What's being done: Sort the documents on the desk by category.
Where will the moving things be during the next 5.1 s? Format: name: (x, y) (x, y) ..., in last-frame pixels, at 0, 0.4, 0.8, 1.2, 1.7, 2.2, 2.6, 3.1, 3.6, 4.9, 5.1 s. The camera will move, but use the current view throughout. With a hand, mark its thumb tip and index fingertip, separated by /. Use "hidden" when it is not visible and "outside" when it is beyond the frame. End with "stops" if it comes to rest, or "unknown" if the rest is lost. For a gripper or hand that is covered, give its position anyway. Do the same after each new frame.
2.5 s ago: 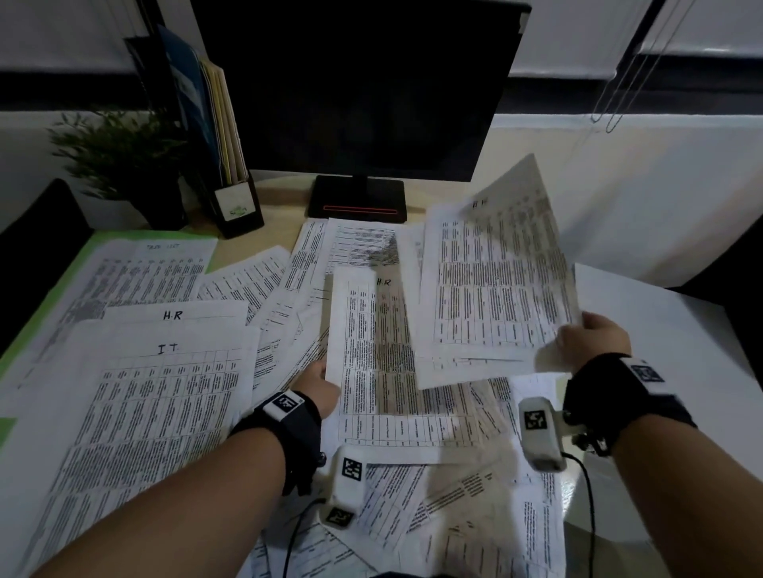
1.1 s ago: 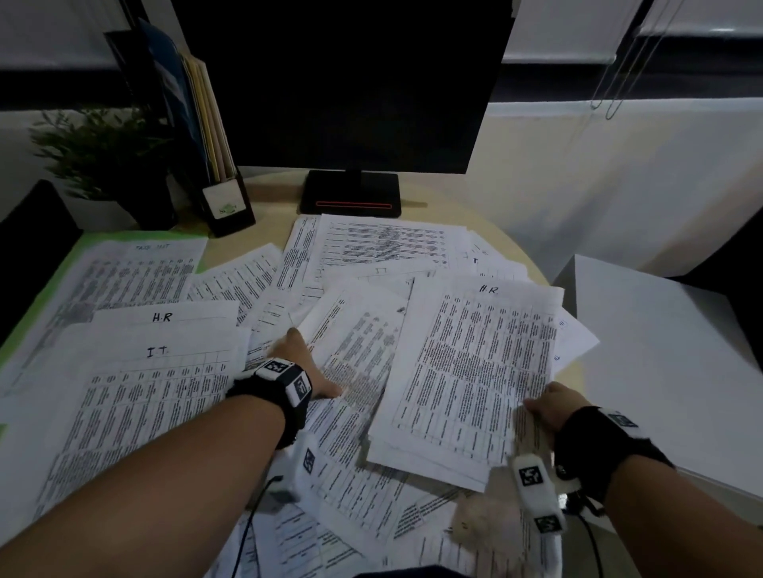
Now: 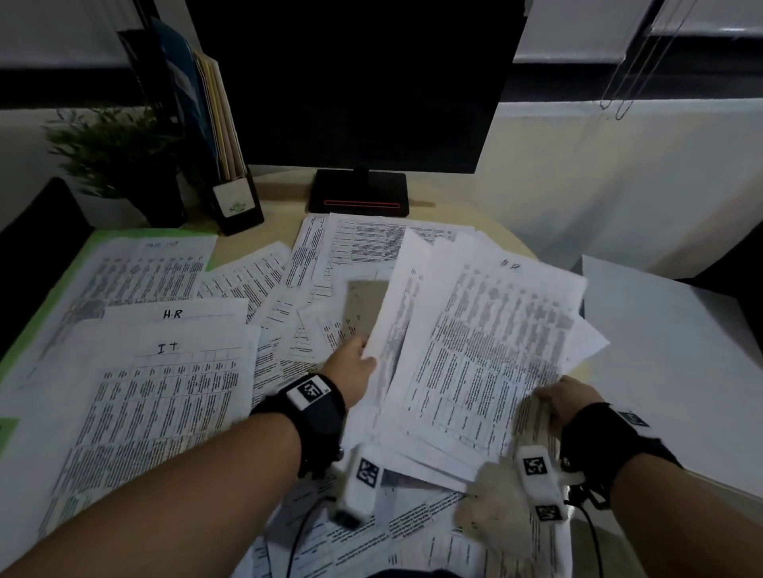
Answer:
stack of printed sheets marked HR: (479, 361) (493, 373) (502, 354) (467, 382) (458, 374) (436, 313) (435, 329) (414, 369) (413, 366) stops
printed sheet marked HR: hidden hidden hidden hidden hidden (518, 326) (518, 326) (518, 326) (514, 321) (513, 293) (520, 277)
left hand: (372, 355)/(380, 341) (422, 394)/(441, 341) (430, 382)/(457, 334) (383, 365)/(358, 348) (393, 388)/(353, 351) (395, 387)/(371, 371) (389, 351)/(357, 329) (353, 354)/(346, 338) (354, 357)/(349, 340) (353, 357)/(351, 337) (349, 361)/(348, 338)
right hand: (541, 381)/(534, 367) (515, 380)/(523, 384) (529, 372)/(530, 375) (511, 395)/(522, 397) (499, 390)/(507, 386) (477, 357)/(467, 349) (500, 339)/(494, 315) (522, 359)/(540, 349) (506, 364)/(546, 339) (506, 353)/(512, 361) (520, 328)/(531, 341)

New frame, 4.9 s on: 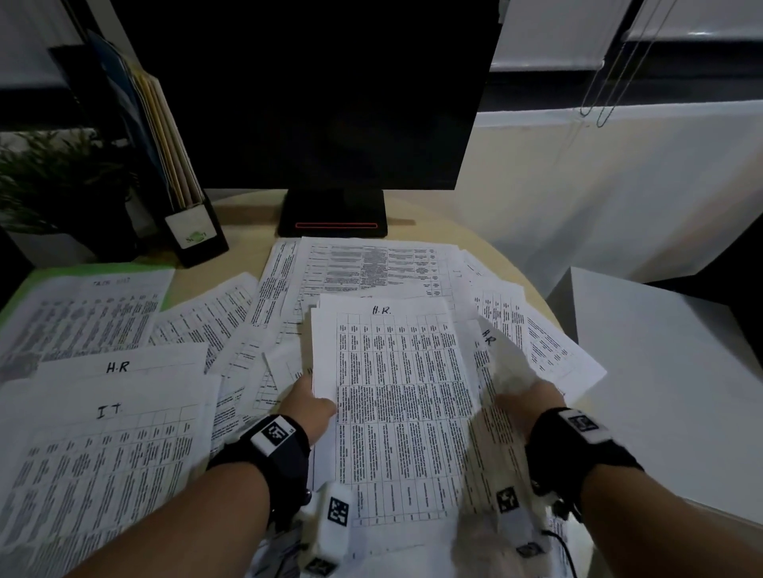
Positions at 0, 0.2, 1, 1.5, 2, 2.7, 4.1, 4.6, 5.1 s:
stack of printed sheets marked HR: (393, 411) (393, 408) (377, 402) (422, 416) (409, 416) (414, 426) (370, 420) (378, 382) (449, 414)
printed sheet marked HR: (503, 387) (512, 372) (526, 362) (629, 405) outside (671, 365) (506, 397) (517, 431) hidden
left hand: (328, 405)/(326, 380) (324, 410)/(323, 381) (304, 403)/(302, 381) (354, 396)/(351, 380) (353, 415)/(352, 402) (349, 417)/(344, 407) (360, 407)/(358, 404) (350, 421)/(348, 402) (390, 405)/(390, 366)
right hand: (498, 394)/(505, 402) (512, 366)/(525, 379) (527, 358)/(542, 367) (539, 376)/(544, 394) (584, 329)/(583, 329) (537, 364)/(537, 377) (541, 390)/(520, 375) (566, 389)/(566, 384) (506, 367)/(532, 357)

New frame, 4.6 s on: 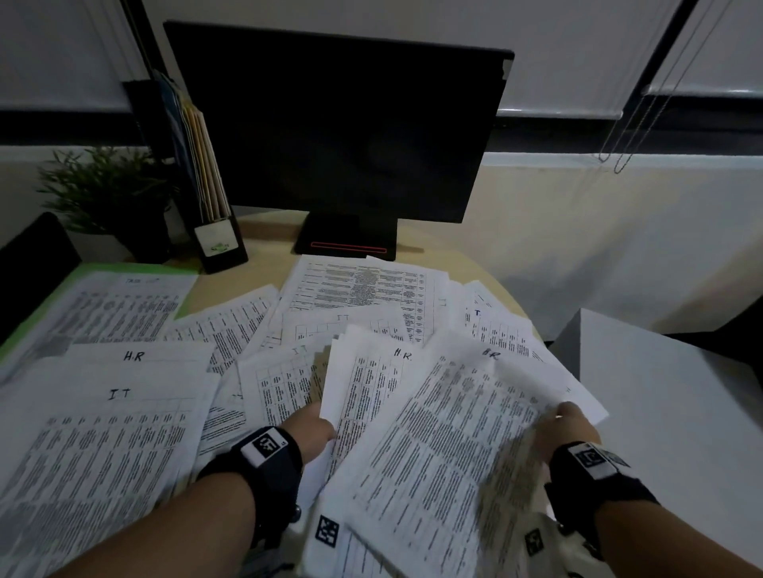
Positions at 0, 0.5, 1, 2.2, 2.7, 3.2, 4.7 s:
stack of printed sheets marked HR: (364, 399) (421, 436) (443, 286) (371, 332) (324, 276) (332, 275) (315, 260)
pile of printed sheets marked IT: (95, 477) (95, 477) (95, 477) (95, 477) (95, 477) (95, 477) (26, 497)
left hand: (331, 433)/(334, 415) (366, 420)/(371, 383) (345, 291)/(328, 273) (95, 427)/(116, 357) (104, 447)/(126, 383) (103, 444)/(135, 376) (103, 414)/(123, 377)
right hand: (548, 429)/(549, 424) (485, 398)/(517, 392) (501, 325)/(521, 300) (407, 365)/(396, 340) (344, 330)/(329, 314) (340, 322)/(349, 300) (326, 310)/(315, 293)

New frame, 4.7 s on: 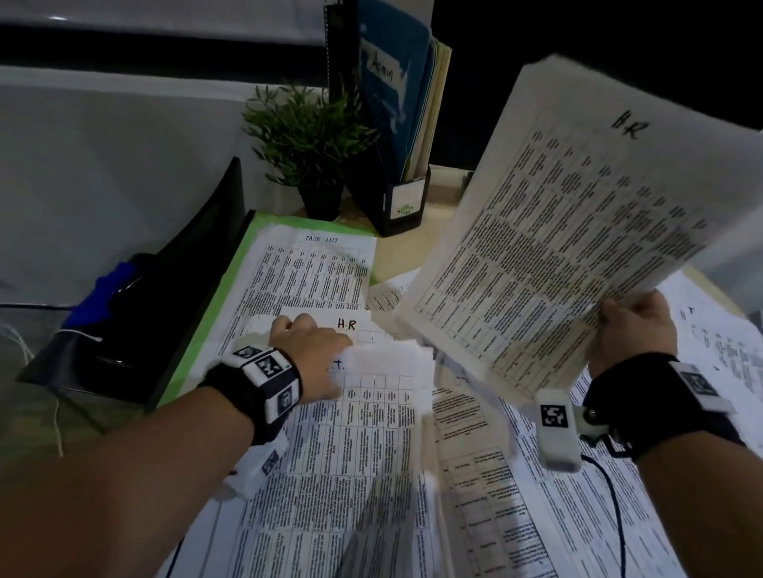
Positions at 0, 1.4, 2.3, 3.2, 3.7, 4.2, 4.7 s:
stack of printed sheets marked HR: (572, 238) (422, 411) (372, 330) stops
pile of printed sheets marked IT: (334, 471) (317, 463) (299, 426) stops
loose bunch of printed IT sheets: (584, 489) (584, 489) (584, 489) (604, 424) (591, 437) (622, 435) (634, 413)
left hand: (350, 384)/(354, 346) (315, 343)/(326, 348) (501, 433)/(496, 391) (632, 472)/(568, 456) (578, 434)/(567, 444) (589, 411)/(598, 339) (601, 410)/(591, 422)
right hand: (604, 301)/(610, 282) (436, 447)/(448, 421) (630, 493)/(676, 449) (699, 544)/(647, 506) (684, 462)/(701, 433) (725, 442)/(734, 438) (710, 494)/(657, 474)

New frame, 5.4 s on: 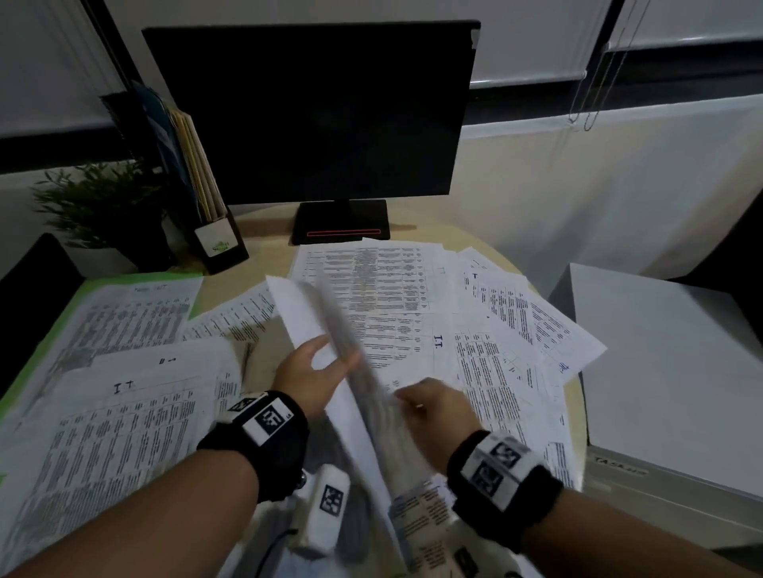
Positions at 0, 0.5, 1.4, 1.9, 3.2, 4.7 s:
loose bunch of printed IT sheets: (346, 387) (347, 398) (400, 374) (370, 316) (449, 397) (471, 374)
left hand: (356, 352)/(336, 338) (346, 391)/(357, 333) (437, 443)/(408, 371) (394, 334)/(372, 273) (364, 371)/(361, 323) (427, 388)/(425, 389)
right hand: (401, 399)/(388, 399) (435, 468)/(464, 427) (449, 380)/(445, 346) (370, 430)/(401, 334) (504, 371)/(514, 387) (477, 363)/(467, 373)

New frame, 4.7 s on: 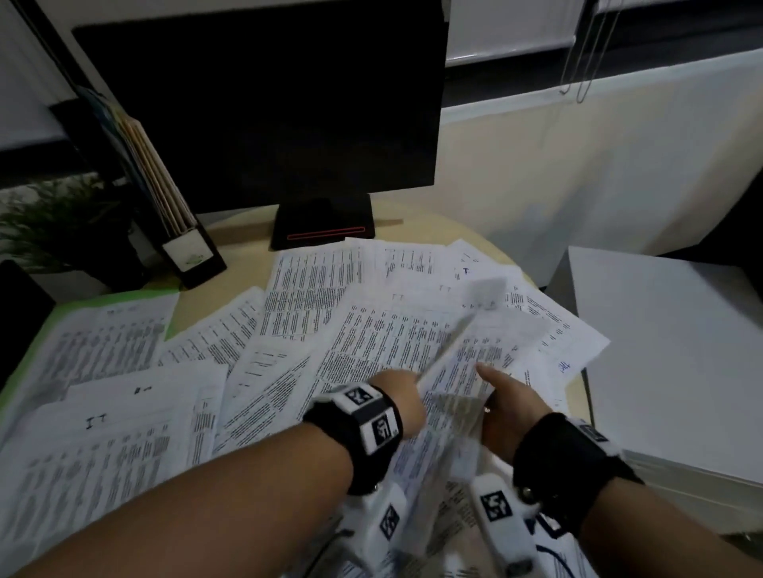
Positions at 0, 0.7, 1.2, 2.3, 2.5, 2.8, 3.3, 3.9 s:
loose bunch of printed IT sheets: (465, 381) (496, 353) (441, 390) (371, 406) (364, 406) (367, 399) (355, 421) (324, 422)
printed sheet marked IT: (486, 393) (486, 393) (486, 393) (486, 393) (473, 401) (482, 415) (485, 444) (443, 426)
left hand: (417, 403)/(415, 404) (387, 398)/(363, 375) (370, 356)/(345, 322) (307, 422)/(290, 387) (308, 421)/(288, 386) (302, 412)/(279, 382) (287, 431)/(258, 397) (267, 442)/(238, 415)
right hand: (470, 372)/(460, 382) (550, 392)/(562, 377) (518, 391)/(507, 375) (475, 394)/(493, 391) (465, 428)/(473, 404) (469, 406)/(478, 406) (494, 409)/(496, 403) (484, 348)/(500, 328)

